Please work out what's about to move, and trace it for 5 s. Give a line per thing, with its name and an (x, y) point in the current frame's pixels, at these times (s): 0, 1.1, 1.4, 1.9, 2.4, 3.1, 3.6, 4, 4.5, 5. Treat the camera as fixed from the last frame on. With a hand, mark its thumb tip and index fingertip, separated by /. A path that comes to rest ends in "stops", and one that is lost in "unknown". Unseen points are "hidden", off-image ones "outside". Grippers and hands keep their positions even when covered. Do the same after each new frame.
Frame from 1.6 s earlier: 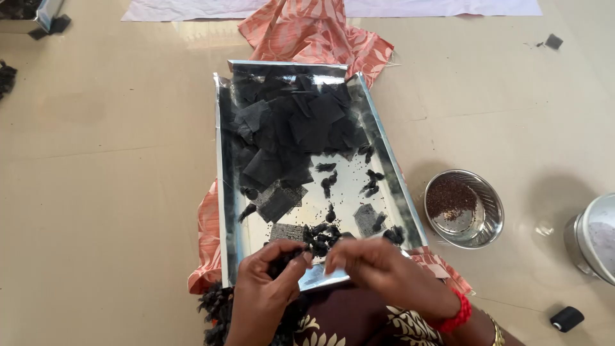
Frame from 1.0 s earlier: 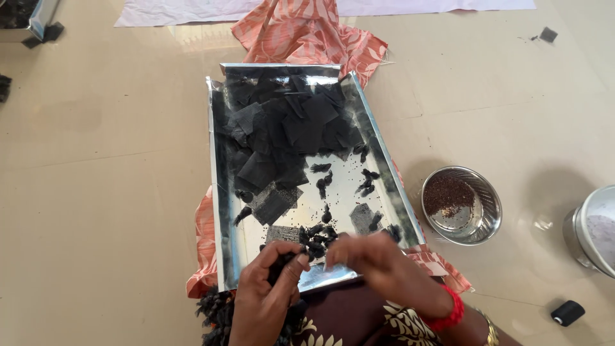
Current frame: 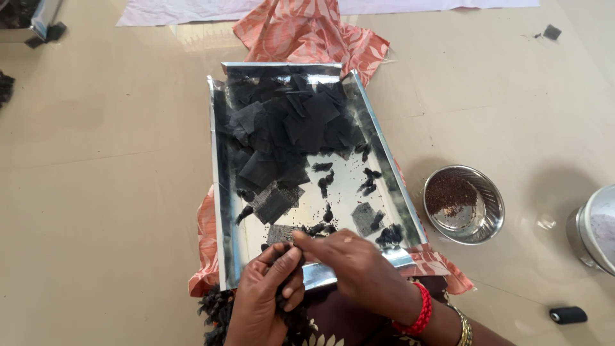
garland of black cloth bundles: (283, 300) (291, 308) (289, 306) (289, 302) (285, 302) (280, 297) (284, 301) (293, 290) (290, 298) (278, 298)
left hand: (292, 251)/(295, 250) (313, 269)/(319, 263) (304, 261)/(306, 258) (305, 264)/(311, 258) (295, 265)/(307, 257) (302, 265)/(302, 261) (303, 263)/(305, 255) (298, 263)/(305, 252) (303, 264)/(310, 257) (309, 292)/(307, 283)
right hand: (325, 259)/(294, 236) (343, 251)/(327, 209) (332, 276)/(301, 241) (339, 276)/(310, 268) (431, 229)/(436, 234) (335, 300)/(322, 293) (317, 276)/(290, 236) (324, 292)/(296, 270) (344, 273)/(310, 271) (454, 257)/(458, 261)

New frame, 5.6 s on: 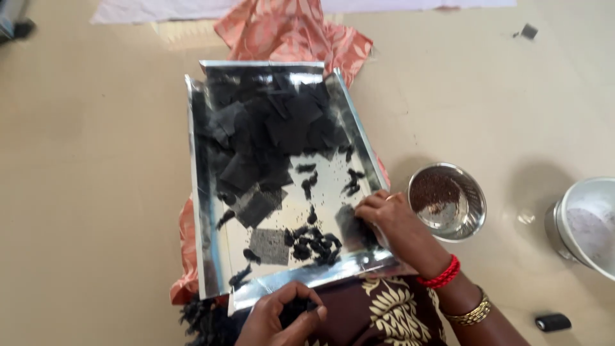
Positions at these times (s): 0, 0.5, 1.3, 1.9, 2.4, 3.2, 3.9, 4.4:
garland of black cloth bundles: (288, 313) (290, 314) (291, 310) (272, 304) (266, 300) (268, 297) (273, 307) (271, 311)
small black mesh square: (350, 225) (344, 215) (306, 211) stops
small black cloth bundle: hidden hidden (332, 221) (298, 262) (289, 256) hidden hidden hidden
left hand: (322, 310)/(315, 310) (321, 308)/(321, 311) (320, 303)/(325, 308) (292, 267)/(298, 261) (288, 265)/(292, 258) (292, 264)/(294, 256) (290, 273)/(297, 267) (296, 274)/(296, 268)
right hand: (371, 226)/(355, 213) (358, 206)/(352, 195) (346, 218)/(339, 211) (307, 261)/(308, 261) (304, 270)/(296, 255) (324, 295)/(303, 293) (311, 289)/(304, 288) (319, 247)/(307, 226)

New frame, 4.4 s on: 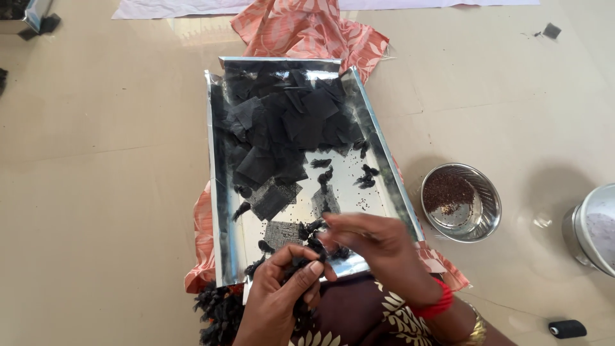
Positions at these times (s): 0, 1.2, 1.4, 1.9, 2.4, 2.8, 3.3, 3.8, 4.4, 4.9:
garland of black cloth bundles: (290, 298) (283, 294) (287, 294) (292, 295) (284, 291) (326, 318) (299, 281) (303, 282) (290, 273) (293, 273)
small black cloth bundle: hidden hidden hidden hidden hidden hidden (351, 246) (340, 261) hidden hidden
left hand: (316, 263)/(316, 258) (302, 252)/(297, 251) (305, 255)/(309, 253) (299, 257)/(307, 252) (318, 286)/(314, 287) (353, 321)/(349, 318) (322, 266)/(328, 268) (337, 265)/(340, 264) (320, 254)/(321, 254) (320, 260)/(320, 256)
right hand: (340, 237)/(328, 216) (338, 293)/(333, 293) (347, 228)/(333, 199) (327, 281)/(300, 271) (488, 266)/(468, 261) (374, 246)/(359, 241) (367, 252)/(362, 248) (351, 267)/(346, 254) (334, 271)/(327, 244) (354, 254)/(344, 266)

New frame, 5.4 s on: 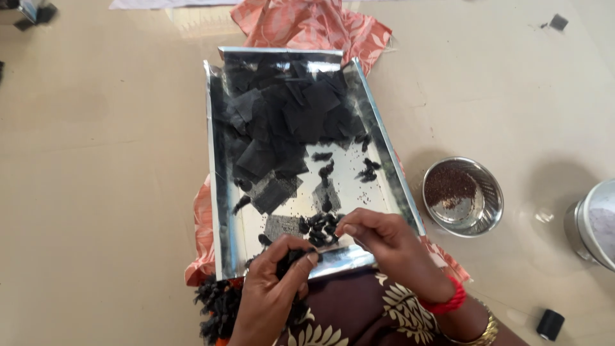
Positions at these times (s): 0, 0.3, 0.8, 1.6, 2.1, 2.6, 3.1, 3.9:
garland of black cloth bundles: (286, 279) (296, 291) (294, 288) (289, 273) (292, 280) (293, 290) (290, 301) (278, 285)
left hand: (313, 258)/(313, 258) (317, 259)/(322, 256) (319, 261)/(318, 260) (310, 271)/(312, 266) (323, 269)/(319, 264) (323, 270)/(317, 265) (312, 260)/(317, 258) (302, 278)/(302, 272)
right hand: (348, 232)/(340, 234) (332, 287)/(316, 289) (361, 259)/(359, 265) (415, 243)/(402, 240) (389, 265)/(376, 217) (363, 248)/(346, 223) (332, 275)/(303, 238) (451, 263)/(455, 263)

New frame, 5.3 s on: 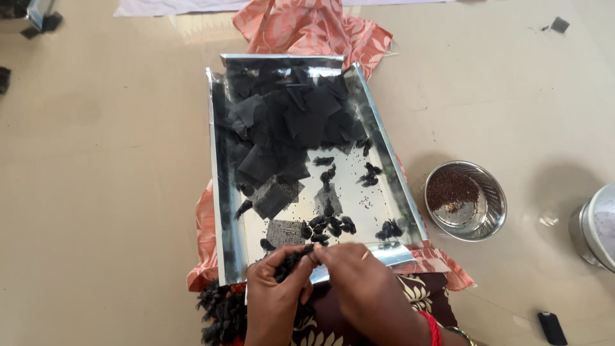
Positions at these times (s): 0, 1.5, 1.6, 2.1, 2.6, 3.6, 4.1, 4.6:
garland of black cloth bundles: (286, 284) (301, 299) (298, 295) (295, 290) (282, 295) (295, 294) (297, 299) (270, 296)
left hand: (312, 258)/(314, 254) (320, 267)/(326, 259) (313, 258)/(321, 258) (314, 254)/(317, 251) (298, 267)/(303, 262) (309, 256)/(314, 252) (322, 291)/(326, 287) (301, 292)/(295, 289)
right hand: (329, 266)/(322, 246) (339, 258)/(326, 246) (344, 248)/(333, 242) (334, 261)/(313, 233) (432, 241)/(419, 237) (325, 285)/(306, 233) (398, 275)/(375, 280) (480, 284)/(485, 299)

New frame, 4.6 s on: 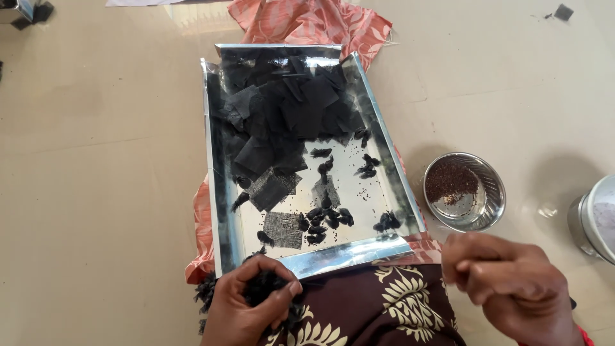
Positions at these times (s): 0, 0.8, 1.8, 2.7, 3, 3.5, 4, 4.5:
garland of black cloth bundles: (264, 293) (312, 313) (319, 314) (319, 334) (323, 331) (288, 284) (292, 268) (285, 273)
black mesh square: (283, 230) (283, 230) hidden (342, 215) (336, 215) stops
small black cloth bundle: hidden hidden hidden hidden hidden (317, 234) (318, 254) (308, 245)
left hand: (296, 288)/(290, 285) (334, 318)/(336, 314) (333, 320)/(339, 313) outside/(340, 345) outside/(343, 342) (313, 279)/(318, 279) (321, 259)/(323, 260) (308, 250)/(311, 248)
right hand: (474, 277)/(480, 292) (335, 237)/(333, 228) (262, 266)/(258, 263) (360, 197)/(354, 194) (340, 223)/(337, 220) (333, 233)/(326, 229) (331, 263)/(325, 250) (321, 254)/(322, 236)

